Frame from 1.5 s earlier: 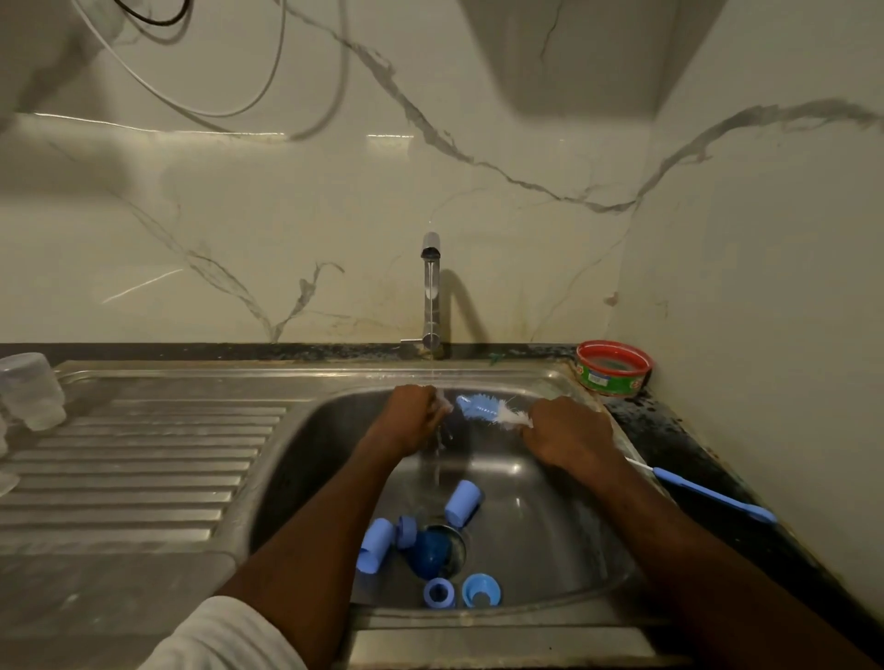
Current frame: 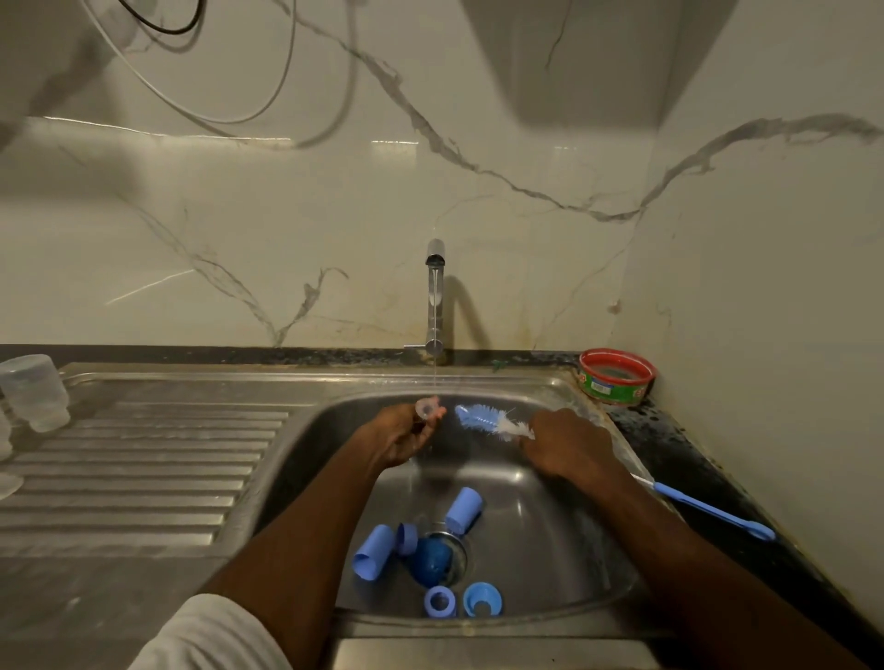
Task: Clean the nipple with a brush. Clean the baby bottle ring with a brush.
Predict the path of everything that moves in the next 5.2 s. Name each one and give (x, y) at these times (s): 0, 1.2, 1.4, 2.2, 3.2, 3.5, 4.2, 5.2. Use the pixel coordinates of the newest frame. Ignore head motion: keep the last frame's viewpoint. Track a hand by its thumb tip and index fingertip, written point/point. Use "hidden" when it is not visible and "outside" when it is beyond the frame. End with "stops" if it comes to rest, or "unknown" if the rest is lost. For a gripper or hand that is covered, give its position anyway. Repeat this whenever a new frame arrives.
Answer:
blue and white bottle brush: (608, 467) (609, 467) (609, 467) (604, 459) (578, 466) (450, 445) (284, 424) (552, 458)
clear bottle nipple: (427, 409) (433, 399) (439, 396) (430, 438) (375, 447) (242, 429) hidden (44, 450)
left hand: (429, 409)/(444, 407) (434, 390)/(446, 395) (437, 386)/(451, 388) (433, 427)/(431, 424) (374, 440)/(369, 424) (244, 423)/(237, 411) (32, 437)/(21, 427) (408, 468)/(400, 459)
right hand: (516, 432)/(523, 423) (518, 433)/(526, 430) (516, 433)/(526, 429) (501, 443)/(520, 433) (471, 428)/(487, 420) (334, 403)/(349, 395) (166, 394)/(193, 394) (464, 431)/(473, 426)

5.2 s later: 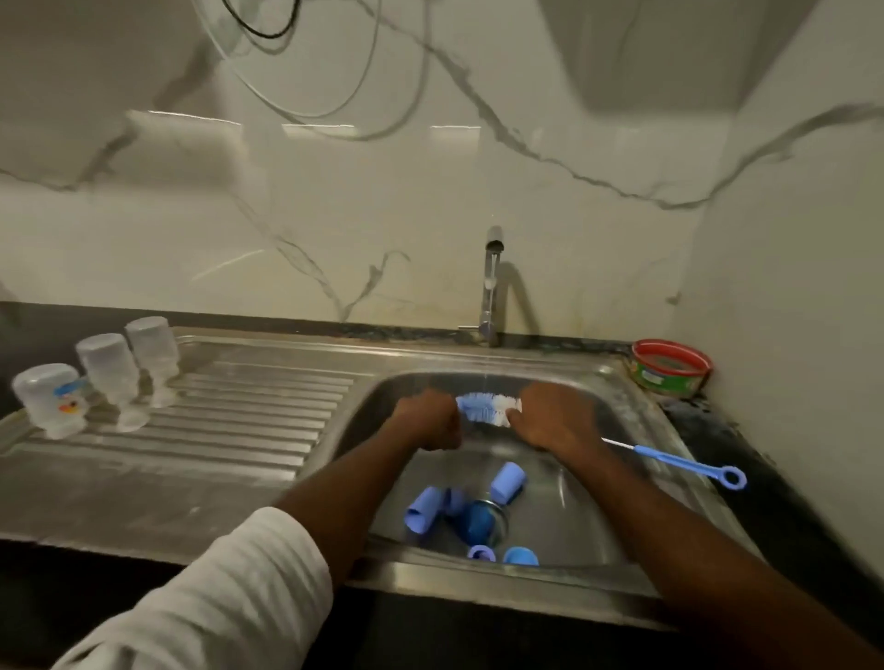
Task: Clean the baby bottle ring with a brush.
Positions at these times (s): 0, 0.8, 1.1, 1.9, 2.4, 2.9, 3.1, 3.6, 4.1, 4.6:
blue and white bottle brush: (597, 439) (630, 451) (628, 451) (628, 445) (611, 444) (610, 441) (606, 434) (561, 414) (603, 442) (603, 439)
clear bottle nipple: hidden (489, 388) (494, 383) (473, 378) (465, 370) (469, 375) (482, 380) (489, 368) (484, 372) (483, 376)
left hand: (458, 437)/(451, 429) (488, 387)/(485, 385) (497, 382)/(492, 375) (485, 378)/(481, 373) (486, 372)/(473, 359) (486, 379)/(473, 369) (507, 383)/(504, 377) (495, 367)/(504, 365) (497, 376)/(480, 363) (495, 382)/(483, 368)
right hand: (513, 407)/(522, 404) (550, 408)/(559, 401) (543, 407)/(558, 399) (546, 387)/(555, 385) (530, 388)/(541, 371) (533, 394)/(543, 375) (533, 391)/(543, 377) (520, 389)/(537, 373) (532, 386)/(543, 368) (531, 391)/(541, 380)

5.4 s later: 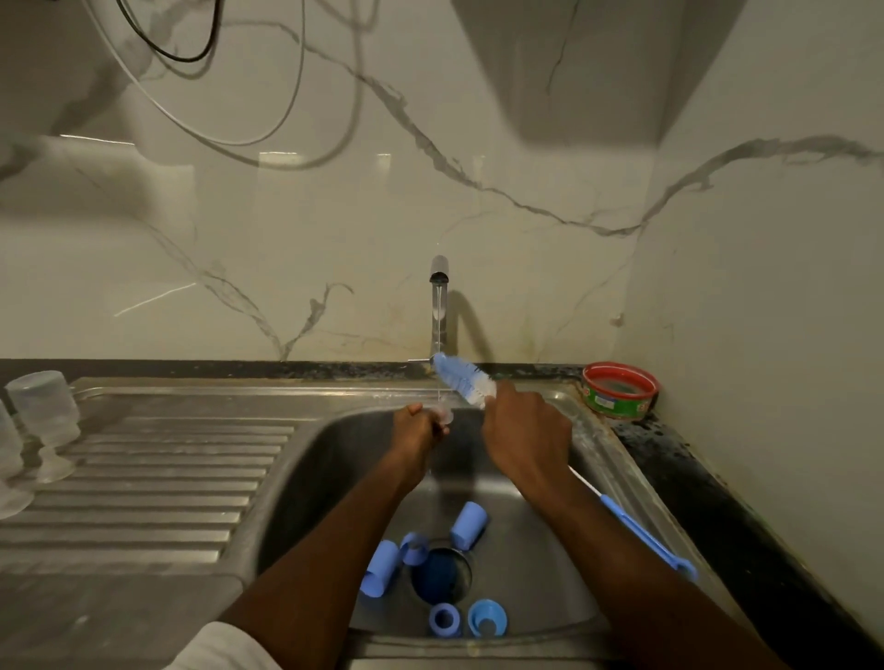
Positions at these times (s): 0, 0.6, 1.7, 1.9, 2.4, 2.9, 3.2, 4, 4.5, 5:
blue and white bottle brush: (566, 464) (564, 472) (557, 479) (556, 476) (558, 469) (565, 470) (567, 468) (547, 472) stops
clear bottle nipple: (439, 414) (438, 414) (433, 409) (432, 404) (429, 401) (428, 406) (432, 406) (441, 395) stops
left hand: (444, 417)/(444, 407) (441, 418)/(443, 411) (441, 410)/(415, 398) (435, 406)/(402, 395) (442, 400)/(413, 391) (447, 404)/(419, 393) (455, 402)/(442, 401) (446, 396)/(449, 390) stops
right hand: (490, 405)/(504, 395) (483, 413)/(497, 398) (480, 417)/(494, 400) (480, 414)/(496, 395) (488, 414)/(506, 394) (488, 417)/(499, 397) (494, 413)/(506, 396) (485, 416)/(497, 393) (477, 419)/(489, 393) (485, 414)/(496, 390)

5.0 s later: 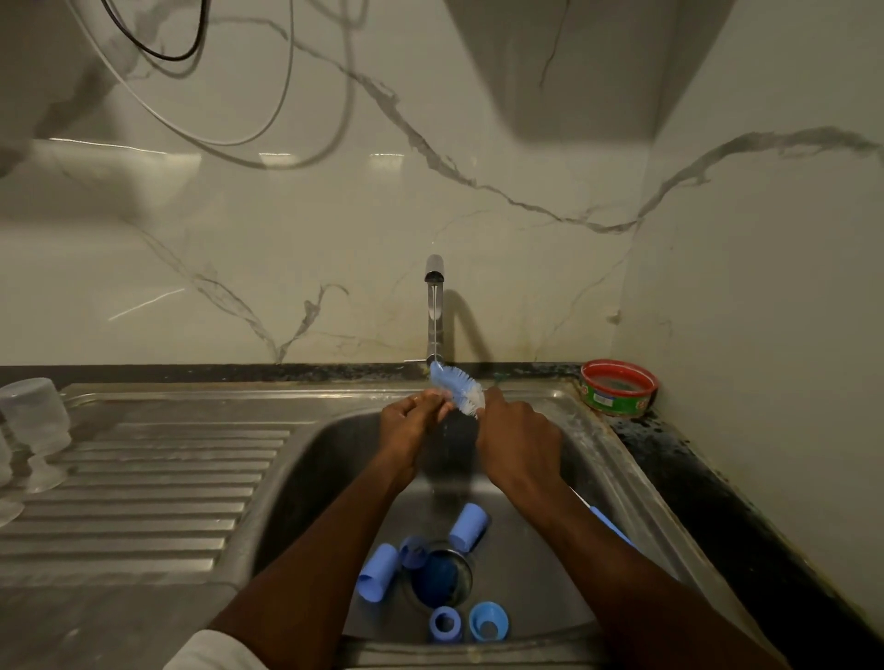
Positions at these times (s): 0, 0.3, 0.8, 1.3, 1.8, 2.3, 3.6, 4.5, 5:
blue and white bottle brush: (552, 471) (555, 474) (558, 472) (560, 467) (552, 473) (580, 472) (588, 472) (595, 439) (585, 482)
clear bottle nipple: (441, 399) (438, 401) (444, 410) (449, 413) (441, 410) (439, 406) (441, 408) (434, 429) (424, 423)
left hand: (441, 399)/(446, 395) (439, 403)/(442, 399) (441, 407)/(448, 415) (448, 412)/(456, 418) (433, 397)/(453, 401) (452, 416)/(440, 399) (444, 419)/(438, 407) (439, 441)/(445, 417) (431, 427)/(428, 409)
right hand: (482, 414)/(494, 390) (477, 419)/(491, 391) (480, 424)/(493, 397) (485, 416)/(499, 395) (479, 422)/(491, 398) (503, 418)/(513, 398) (510, 413)/(518, 402) (494, 418)/(501, 408) (486, 427)/(494, 438)

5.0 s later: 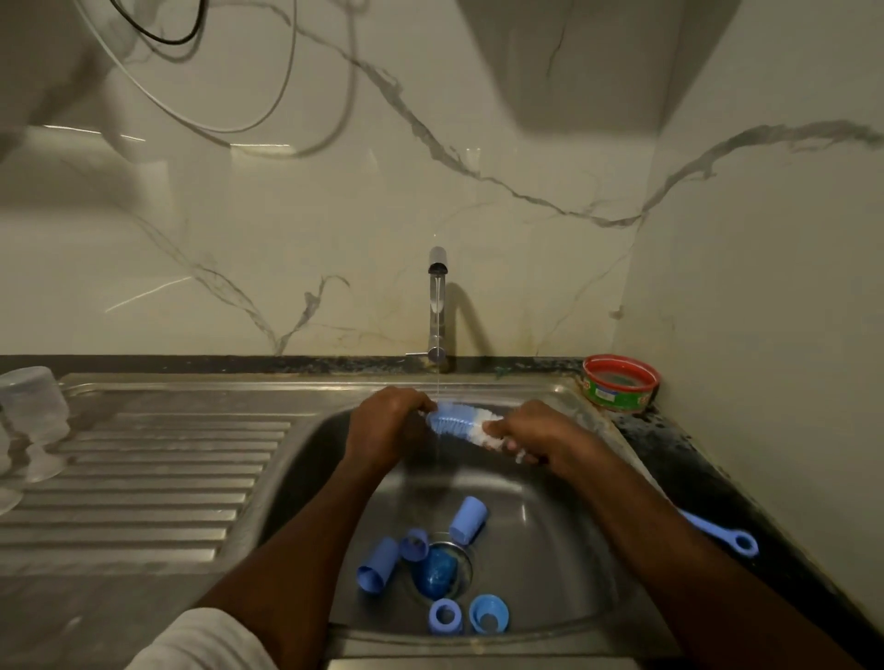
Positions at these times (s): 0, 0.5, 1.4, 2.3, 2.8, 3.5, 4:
blue and white bottle brush: (587, 475) (592, 425) (595, 450) (600, 470) (589, 428) stops
right hand: (488, 420)/(496, 431) (491, 434)/(494, 413) (486, 412)/(494, 419) (490, 423)/(497, 436) (487, 418)/(496, 415) (500, 414)/(504, 403) (488, 446)/(491, 403)

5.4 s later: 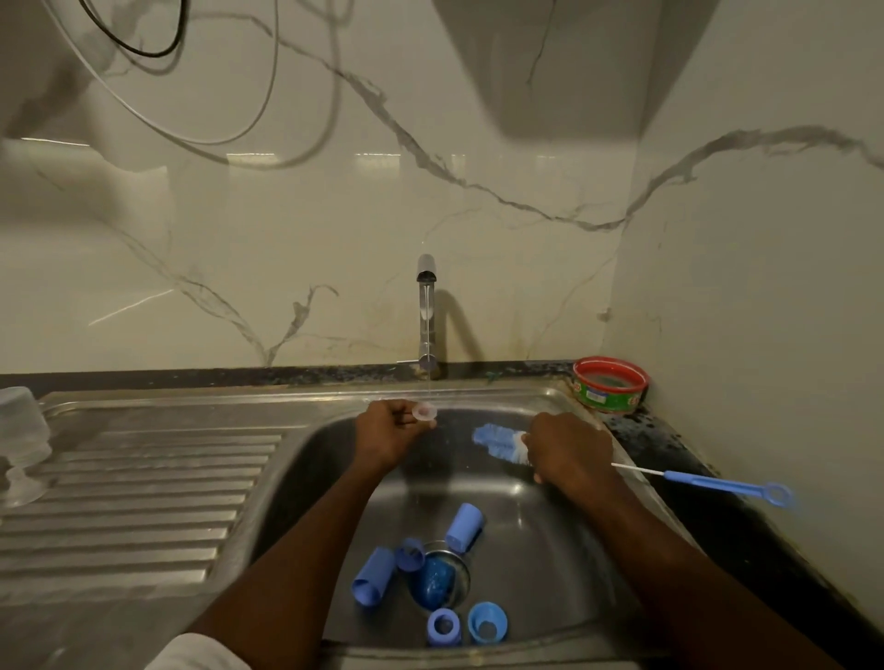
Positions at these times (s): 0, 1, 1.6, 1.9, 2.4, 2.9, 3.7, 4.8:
blue and white bottle brush: (624, 467) (608, 468) (606, 467) (585, 459) (580, 464) (463, 454) (298, 423) (573, 472)
clear bottle nipple: (424, 412) (443, 423) (430, 434) (409, 463) (385, 445) (248, 428) hidden (78, 456)
left hand: (431, 424)/(425, 411) (448, 425)/(444, 421) (436, 435)/(430, 422) (415, 459)/(404, 448) (389, 446)/(379, 439) (265, 436)/(254, 419) (71, 449)/(62, 430) (421, 558)/(405, 548)
right hand: (532, 446)/(534, 431) (518, 449)/(520, 441) (511, 442)/(513, 439) (480, 462)/(495, 446) (475, 432)/(488, 422) (345, 432)/(367, 434) (190, 420)/(207, 410) (476, 461)/(488, 446)

